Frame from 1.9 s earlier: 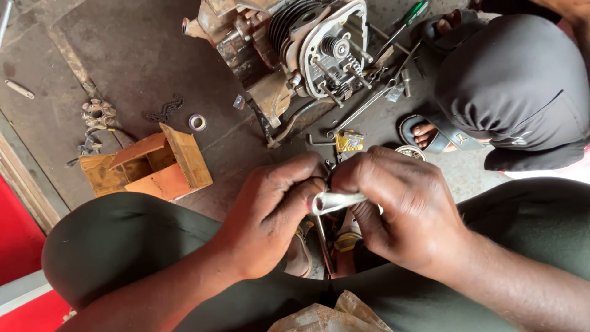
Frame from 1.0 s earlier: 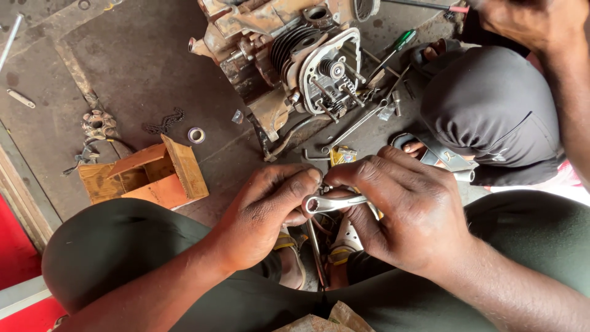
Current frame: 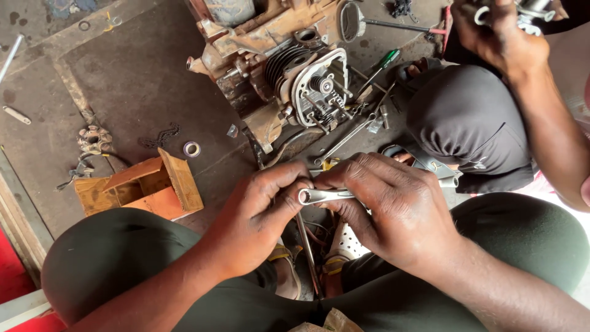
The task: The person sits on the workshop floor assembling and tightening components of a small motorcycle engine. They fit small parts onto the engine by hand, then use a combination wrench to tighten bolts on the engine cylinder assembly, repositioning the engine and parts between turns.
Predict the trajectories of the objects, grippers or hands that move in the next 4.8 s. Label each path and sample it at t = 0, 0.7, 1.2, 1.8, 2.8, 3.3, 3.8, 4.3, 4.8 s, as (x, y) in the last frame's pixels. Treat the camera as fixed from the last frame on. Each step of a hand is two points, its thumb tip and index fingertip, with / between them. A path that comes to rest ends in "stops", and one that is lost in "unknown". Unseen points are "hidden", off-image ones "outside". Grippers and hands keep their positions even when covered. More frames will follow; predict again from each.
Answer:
silver ring wrench: (333, 195) (331, 187) (342, 171) (326, 198) (329, 192) (328, 191) (329, 190) (329, 188) (338, 181)
right hand: (327, 208)/(326, 182) (323, 194)/(328, 183) (329, 181)/(325, 190) (338, 204)/(327, 178) (326, 202)/(330, 187) (326, 202)/(329, 187) (325, 199)/(330, 184) (324, 200)/(327, 183) (328, 190)/(340, 190)

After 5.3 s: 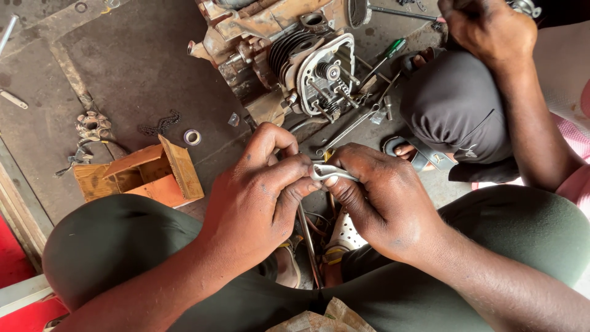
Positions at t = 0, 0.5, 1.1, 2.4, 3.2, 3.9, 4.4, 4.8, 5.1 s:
left hand: (316, 185)/(308, 173) (305, 181)/(304, 160) (307, 181)/(304, 158) (307, 181)/(302, 163) stops
right hand: (329, 182)/(336, 179) (325, 182)/(333, 167) stops

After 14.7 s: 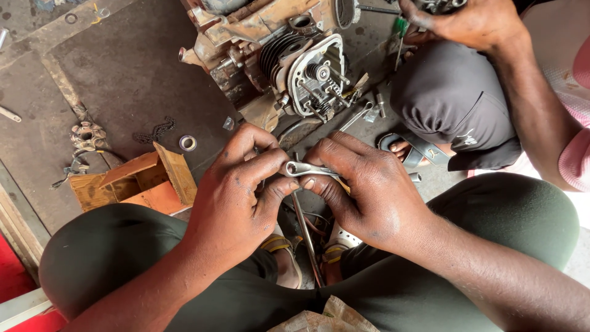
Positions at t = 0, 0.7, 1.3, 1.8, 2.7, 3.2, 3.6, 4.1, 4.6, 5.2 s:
left hand: (292, 183)/(286, 167) (293, 184)/(285, 167) (293, 183)/(286, 166) (292, 183)/(286, 164) (294, 183)/(286, 166) (293, 182)/(287, 166) (293, 181)/(285, 162) (295, 184)/(285, 164) (294, 182)/(284, 165) (283, 195)/(293, 176)
right hand: (311, 186)/(311, 166) (310, 186)/(312, 167) (311, 187)/(312, 167) (312, 186)/(312, 167) (312, 186)/(312, 166) (310, 185)/(312, 167) (310, 184)/(314, 166) (311, 184)/(317, 169) (310, 180)/(315, 167) (380, 202)/(375, 160)

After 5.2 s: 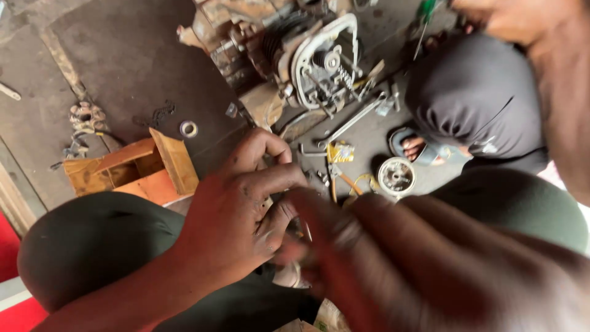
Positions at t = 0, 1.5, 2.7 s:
silver ring wrench: hidden (338, 198) (322, 204)
left hand: (285, 212)/(297, 192) (298, 204)/(294, 204) (291, 203)/(299, 192)
right hand: (397, 246)/(393, 191) (315, 222)/(319, 194) (310, 225)/(320, 194)

